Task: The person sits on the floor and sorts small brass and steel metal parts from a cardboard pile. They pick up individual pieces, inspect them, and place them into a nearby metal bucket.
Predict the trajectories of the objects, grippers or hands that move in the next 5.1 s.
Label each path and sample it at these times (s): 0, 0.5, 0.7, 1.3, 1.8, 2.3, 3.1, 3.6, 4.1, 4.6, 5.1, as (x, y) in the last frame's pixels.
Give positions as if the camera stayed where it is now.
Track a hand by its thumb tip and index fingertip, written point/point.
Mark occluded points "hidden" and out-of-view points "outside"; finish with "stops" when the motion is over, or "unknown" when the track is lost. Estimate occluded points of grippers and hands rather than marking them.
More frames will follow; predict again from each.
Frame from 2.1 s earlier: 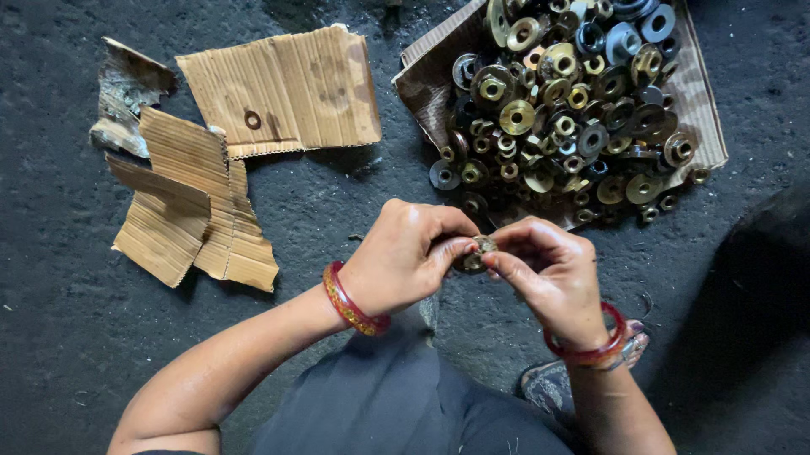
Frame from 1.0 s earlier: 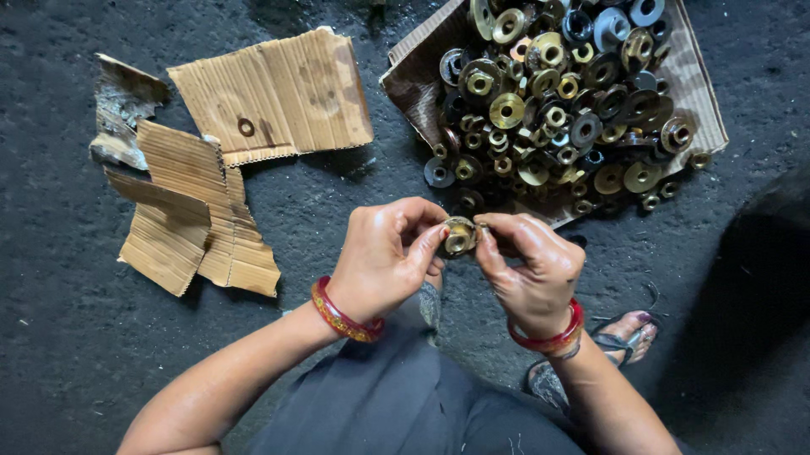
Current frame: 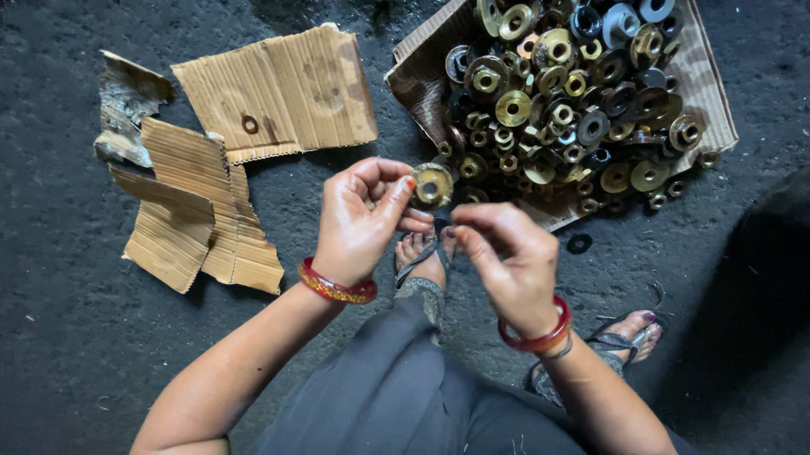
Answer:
brass flanged nut: (430, 186) (448, 201) (444, 200) (447, 187) (461, 221) (501, 192) (476, 212) (503, 194) (505, 200) (507, 202) (501, 207)
left hand: (410, 180)/(415, 178) (428, 194)/(431, 194) (426, 194)/(426, 195) (428, 184)/(433, 180) (441, 235)/(449, 208) (419, 176)/(421, 165) (449, 203)/(462, 202) (474, 225)/(487, 186) (478, 221)/(473, 201) (485, 219)/(496, 197) (470, 219)/(477, 183)
right hand: (461, 229)/(458, 212) (469, 218)/(474, 211) (468, 215)/(468, 210) (460, 217)/(469, 185) (471, 233)/(467, 224) (513, 208)/(507, 199) (490, 226)/(490, 214) (517, 209)/(505, 203) (519, 215)/(509, 211) (518, 219)/(506, 208) (508, 223)/(502, 213)

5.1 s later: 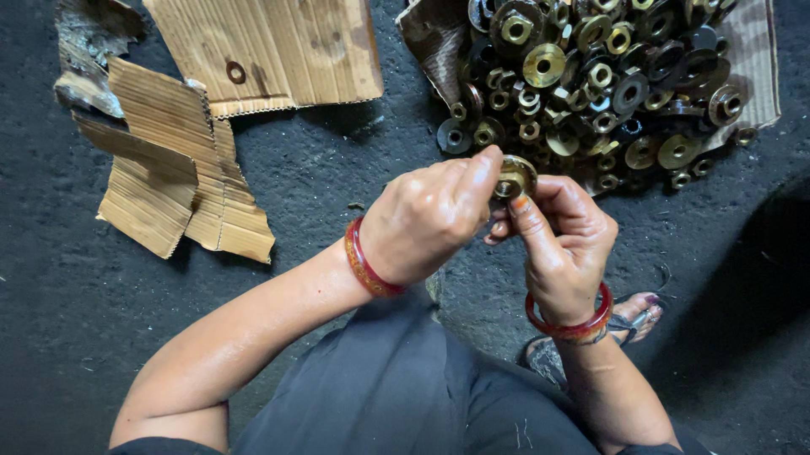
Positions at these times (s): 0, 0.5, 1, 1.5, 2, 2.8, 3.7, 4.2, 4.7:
brass flanged nut: (513, 179) (499, 179) (498, 188) (490, 194) (499, 186) (486, 192) stops
left hand: (479, 192)/(489, 152) (418, 148)/(453, 120) (466, 197)/(484, 172) (475, 191)/(473, 187) (428, 151)/(455, 148) (462, 196)/(467, 184) (461, 191)/(462, 190) (435, 156)/(434, 154) (463, 188)/(466, 186)
right hand: (517, 198)/(511, 187) (520, 193)/(504, 191) (512, 203)/(500, 193) (506, 210)/(499, 201) (518, 197)/(505, 190) (503, 211)/(499, 202) (510, 210)/(504, 201) (505, 209)/(496, 206) (504, 211)/(497, 200)

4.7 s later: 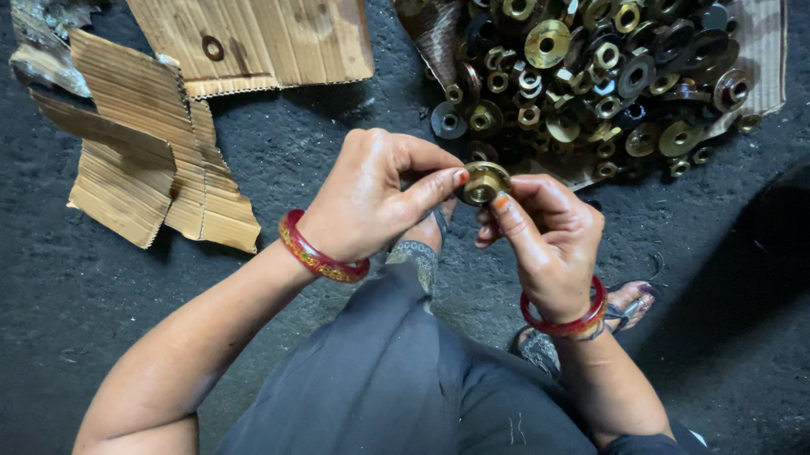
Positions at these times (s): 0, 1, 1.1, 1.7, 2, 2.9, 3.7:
brass flanged nut: (483, 183) (471, 197) (470, 194) (498, 173) (478, 187) (503, 184) (497, 183)
left hand: (459, 176)/(461, 173) (450, 194)/(435, 190) (454, 191)/(441, 185) (468, 177)/(460, 161) (445, 196)/(444, 181) (509, 158)/(494, 183) (500, 163)/(489, 184)
right hand: (500, 199)/(493, 188) (482, 213)/(478, 207) (486, 209)/(481, 196) (521, 188)/(505, 184) (497, 210)/(493, 197) (532, 206)/(512, 184) (527, 212)/(504, 190)

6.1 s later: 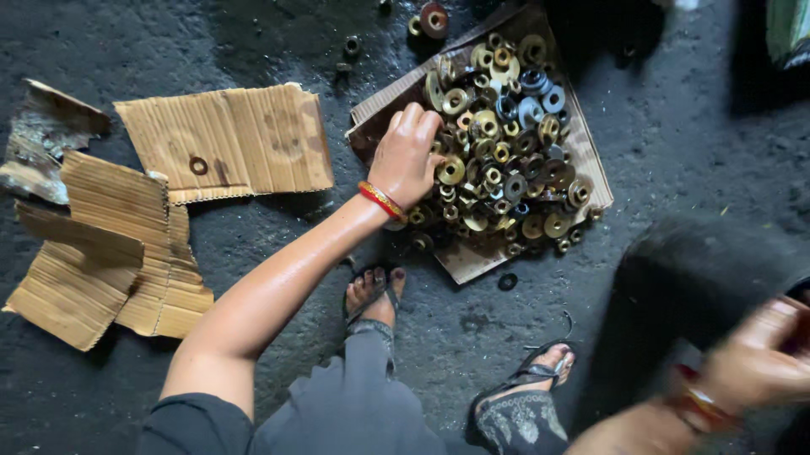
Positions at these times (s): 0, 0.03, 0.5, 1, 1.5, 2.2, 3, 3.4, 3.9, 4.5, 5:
brass flanged nut with dark rim: hidden hidden (458, 203) (451, 239) (451, 242) (438, 226) (429, 228) (416, 224) (410, 240) (403, 254) (382, 245)
left hand: (441, 158)/(437, 126) (441, 157)/(435, 127) (466, 207)/(465, 196) (457, 215)/(455, 221) (458, 210)/(461, 220) (434, 199)/(445, 208) (425, 202)/(434, 208) (403, 197)/(417, 201) (386, 202)/(424, 211) (388, 220)/(422, 225) (359, 235)/(384, 232)
right hand: (740, 290)/(752, 279) (740, 290)/(752, 279) (470, 218)/(479, 194) (449, 259)/(465, 235) (466, 245)/(466, 232) (453, 248)/(458, 246) (433, 251)/(451, 224) (425, 248)/(442, 229) (420, 266)/(437, 234) (407, 261)/(408, 246) (360, 277)/(366, 254)

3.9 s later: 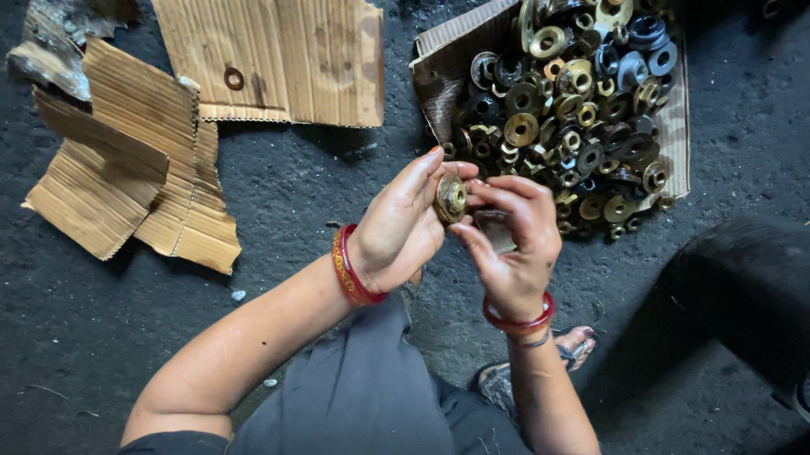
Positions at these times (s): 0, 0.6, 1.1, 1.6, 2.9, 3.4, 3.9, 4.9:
brass flanged nut with dark rim: (451, 198) (439, 212) (417, 198) (395, 185) (393, 204) (401, 206) (402, 234) (396, 200)
left hand: (428, 153)/(469, 170) (428, 172)/(461, 185) (392, 184)/(419, 186) (355, 135)/(414, 155) (384, 175)/(410, 183) (375, 166)/(422, 188) (400, 197)/(425, 228) (392, 176)/(411, 180)
right hand: (455, 228)/(481, 197) (441, 220)/(447, 204) (389, 229)/(399, 205) (438, 222)/(428, 195) (403, 234)/(397, 220) (463, 181)/(483, 182) (416, 254)/(410, 218) (406, 222)/(411, 210)

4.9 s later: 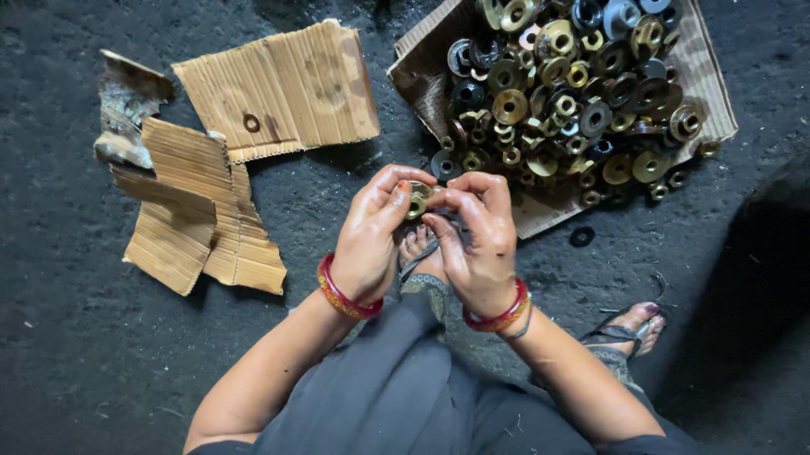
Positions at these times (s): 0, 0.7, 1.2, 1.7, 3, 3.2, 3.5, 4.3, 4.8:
brass flanged nut with dark rim: (415, 201) (721, 218) hidden hidden hidden hidden hidden hidden hidden
dull brass round fitting: (516, 14) (516, 14) (516, 14) (455, 59) (593, 12) (600, 46) (600, 119) (549, 205) (536, 211)
reddish-brown flanged nut: hidden outside outside outside outside (542, 31) (539, 112) (539, 159) (532, 162)
wide brass flanged fitting: (491, 10) (491, 10) outside outside stops
left hand: (407, 180)/(428, 179) (496, 178)/(527, 158) (490, 28)/(492, 29) (450, 51)/(464, 51) outside/(562, 2) (535, 16)/(541, 39) (524, 97)/(529, 108) (522, 168)/(535, 154) (519, 172)/(542, 149)
right hand: (429, 221)/(430, 209) (772, 219)/(787, 210) outside (507, 17)/(513, 1) (630, 21)/outside (632, 62)/(616, 29) (614, 114)/(610, 89) (569, 153)/(562, 161) (566, 160)/(557, 166)

